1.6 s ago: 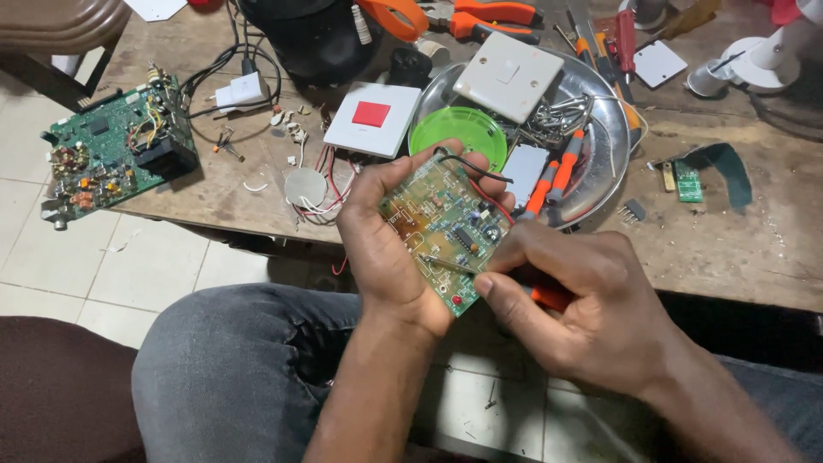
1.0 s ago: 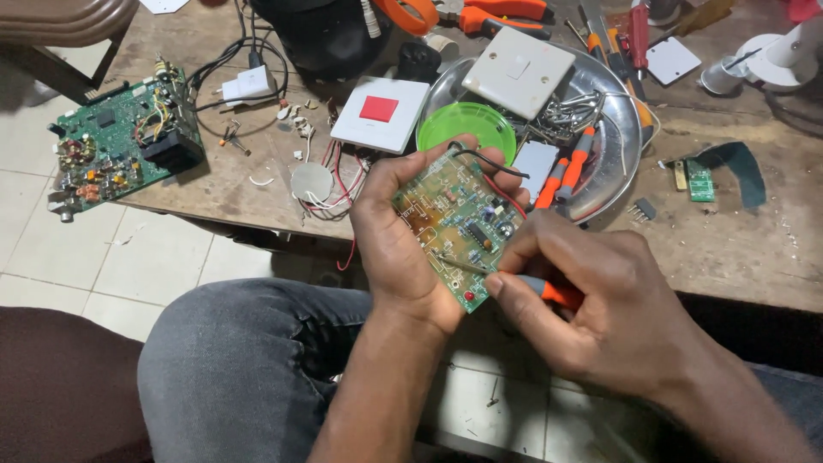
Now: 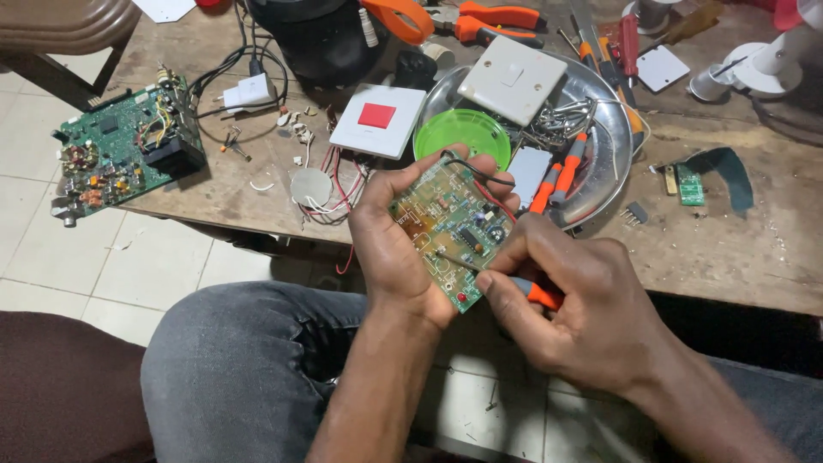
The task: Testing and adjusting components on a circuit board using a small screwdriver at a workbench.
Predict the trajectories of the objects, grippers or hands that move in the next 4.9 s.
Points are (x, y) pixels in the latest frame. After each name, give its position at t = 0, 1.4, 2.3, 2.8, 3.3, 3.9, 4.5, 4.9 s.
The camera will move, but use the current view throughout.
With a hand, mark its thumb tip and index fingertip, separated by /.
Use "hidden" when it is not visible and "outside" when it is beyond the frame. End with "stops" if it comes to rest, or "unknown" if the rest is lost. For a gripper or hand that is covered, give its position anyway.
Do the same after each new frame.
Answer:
small green circuit board with red and black wires: (451, 229) (447, 221) (457, 229) (457, 228) (457, 227) (455, 224) (445, 194) (444, 209)
small orange and grey screwdriver: (504, 280) (508, 271) (505, 289) (505, 284) (508, 281) (506, 272) (535, 234) (528, 250)
left hand: (422, 165)/(462, 151) (402, 160)/(441, 142) (427, 161)/(468, 147) (432, 161)/(465, 153) (423, 165)/(458, 150) (409, 164)/(448, 147) (389, 113)/(388, 136) (353, 123)/(434, 121)
right hand: (488, 283)/(505, 284) (493, 272)/(511, 280) (488, 286)/(498, 288) (493, 285)/(503, 287) (493, 283)/(504, 285) (488, 272)/(505, 278) (522, 229)/(541, 239) (511, 249)/(524, 253)

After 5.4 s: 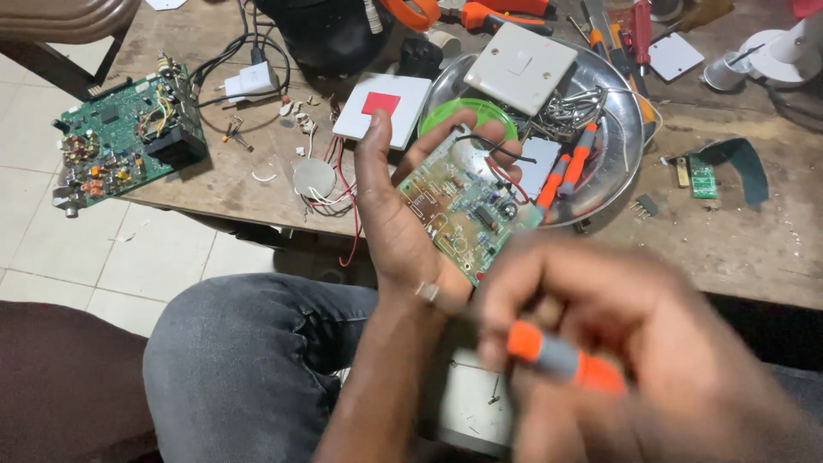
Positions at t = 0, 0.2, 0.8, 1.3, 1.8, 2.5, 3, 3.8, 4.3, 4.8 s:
small green circuit board with red and black wires: (468, 206) (473, 207) (470, 204) (476, 215) (491, 232) (500, 263) (484, 239) (482, 202) (488, 201) (488, 192)
small orange and grey screwdriver: (517, 337) (504, 326) (467, 294) (534, 229) (565, 232) (574, 250) (537, 239) (519, 238) (522, 241) (515, 231)
left hand: (379, 113)/(469, 116) (393, 112)/(477, 118) (393, 113)/(475, 118) (416, 123)/(485, 119) (448, 115)/(529, 137) (500, 146)/(553, 189) (445, 127)/(497, 156) (411, 136)/(443, 136) (432, 143)/(445, 142) (436, 154)/(465, 133)
right hand: (565, 296)/(565, 291) (660, 356)/(623, 348) (465, 302)/(431, 344) (522, 225)/(516, 224) (549, 231)/(550, 219) (537, 249)/(590, 236) (510, 241)/(556, 251) (508, 230)/(540, 247) (518, 236)/(541, 235) (499, 232)/(515, 243)

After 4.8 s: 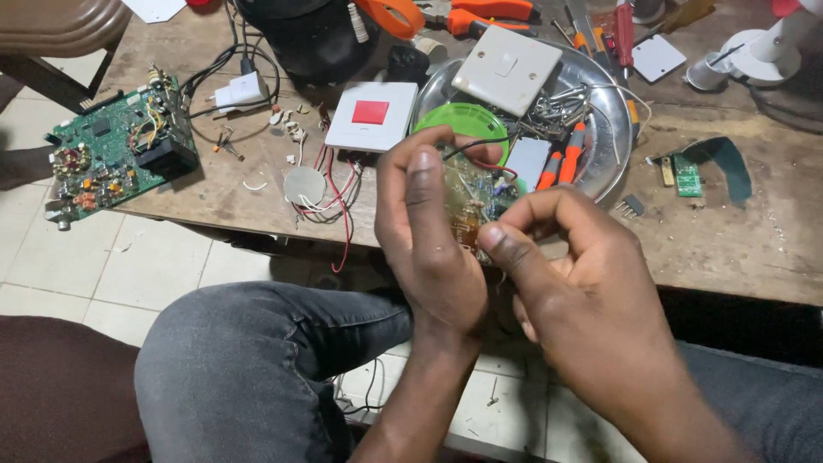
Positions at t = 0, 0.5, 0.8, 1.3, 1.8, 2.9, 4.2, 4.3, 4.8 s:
small green circuit board with red and black wires: (476, 197) (449, 198) (455, 197) (472, 214) (498, 248) (504, 259) (499, 265) (496, 258) (481, 225)
small orange and grey screwdriver: (504, 234) (486, 262) (502, 247) (547, 236) (574, 241) (574, 243) (549, 251) (548, 246) (546, 225)
left hand: (423, 161)/(452, 139) (390, 162)/(416, 126) (400, 157)/(428, 116) (424, 154)/(488, 119) (451, 123)/(538, 150) (452, 121)/(540, 168) (454, 126)/(524, 171) (453, 125)/(522, 167) (418, 126)/(460, 141)
right hand: (489, 235)/(504, 245) (473, 250)/(487, 260) (488, 243)/(503, 259) (531, 237)/(549, 246) (547, 240)/(566, 239) (533, 243)/(562, 242) (519, 250)/(555, 260) (519, 250)/(553, 257) (523, 226)/(557, 245)

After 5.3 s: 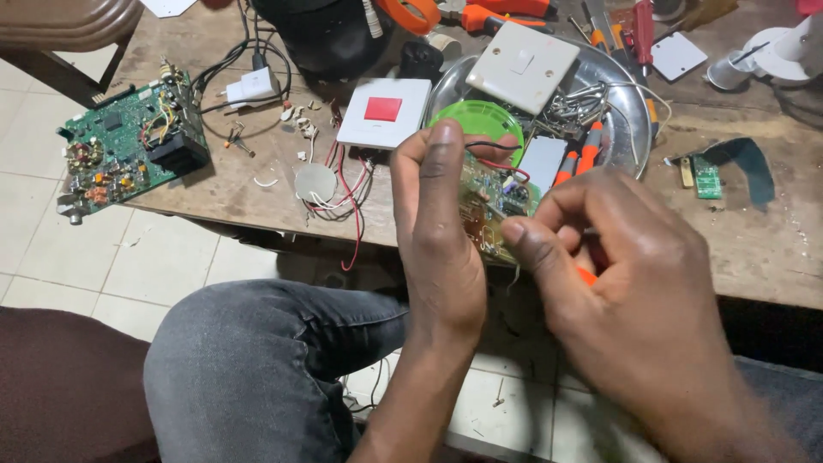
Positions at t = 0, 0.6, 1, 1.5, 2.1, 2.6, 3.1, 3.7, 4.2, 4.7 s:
small green circuit board with red and black wires: (491, 206) (498, 201) (463, 181) (541, 197) (510, 253) (512, 255) (506, 245) (494, 212) (506, 212) (523, 213)
small orange and grey screwdriver: (538, 240) (548, 242) (534, 244) (580, 230) (588, 239) (594, 242) (576, 244) (552, 234) (559, 231) (575, 230)
left hand: (436, 137)/(467, 143) (421, 147)/(463, 103) (429, 159)/(455, 93) (514, 142)/(581, 149) (459, 111)/(563, 168) (462, 115)/(562, 171) (481, 125)/(548, 173) (426, 122)/(476, 135) (448, 134)/(501, 135) (480, 146)/(534, 115)
right hand: (515, 226)/(545, 245) (531, 219)/(540, 246) (504, 223)/(529, 254) (552, 246)/(580, 251) (557, 231)/(588, 238) (554, 231)/(593, 244) (542, 232)/(580, 251) (530, 219)/(573, 242) (533, 220)/(567, 240) (550, 209)/(583, 245)

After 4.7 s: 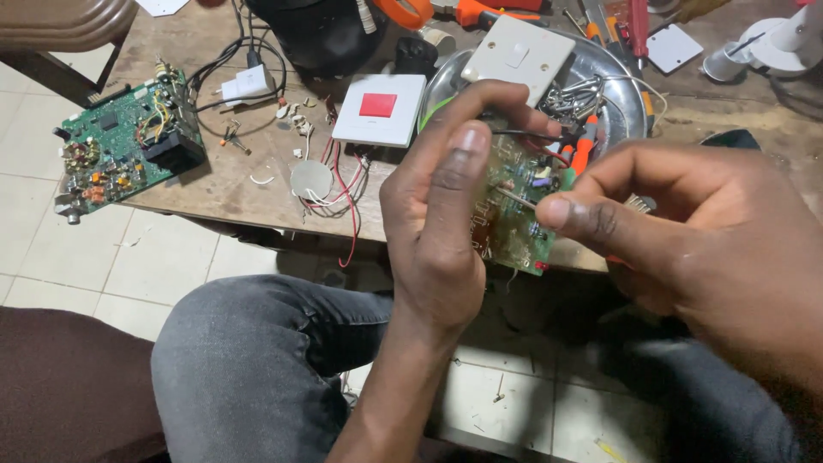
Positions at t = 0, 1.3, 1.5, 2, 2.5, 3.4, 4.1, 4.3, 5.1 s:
small green circuit board with red and black wires: (517, 203) (500, 241) (499, 230) (508, 200) (526, 194) (542, 252) (538, 264) (554, 265) (475, 228)
small orange and grey screwdriver: (571, 221) (570, 238) (558, 235) (568, 222) (576, 213) (577, 208) (562, 233) (604, 182) (635, 154)
left hand: (471, 135)/(527, 105) (488, 127)/(523, 165) (461, 118)/(495, 146) (450, 118)/(488, 130) (476, 132)/(513, 109) (490, 126)/(568, 158) (477, 129)/(571, 180) (498, 131)/(582, 184) (428, 115)/(483, 136)
right hand: (546, 200)/(579, 236) (534, 233)/(569, 239) (533, 224)/(564, 225) (538, 215)/(569, 227) (549, 203)/(576, 227) (559, 218)/(555, 211) (555, 242)/(552, 236) (566, 220)/(581, 225) (602, 187)/(609, 198)

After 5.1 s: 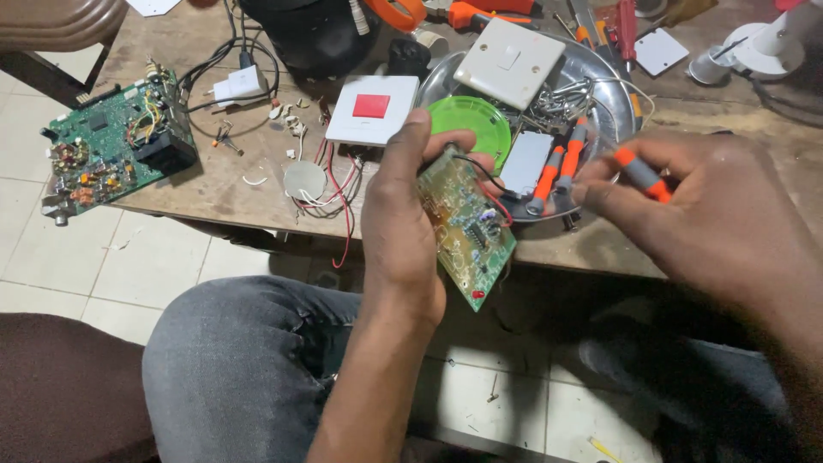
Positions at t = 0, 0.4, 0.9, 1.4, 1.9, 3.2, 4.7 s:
small green circuit board with red and black wires: (465, 228) (496, 234) (493, 231) (519, 204) (478, 196) (474, 208) (470, 201)
small orange and grey screwdriver: (621, 156) (618, 153) (583, 181) (604, 154) (565, 213) (550, 237) (538, 257)
left hand: (419, 116)/(473, 137) (453, 125)/(507, 137) (452, 121)/(512, 130) (480, 125)/(543, 123) (435, 122)/(479, 125) (438, 118)/(478, 125) (416, 107)/(484, 126)
right hand: (590, 188)/(597, 198) (581, 174)/(581, 167) (550, 226)/(544, 192) (569, 183)/(569, 170) (550, 223)/(540, 209) (534, 235)/(528, 239) (513, 255)/(541, 258)

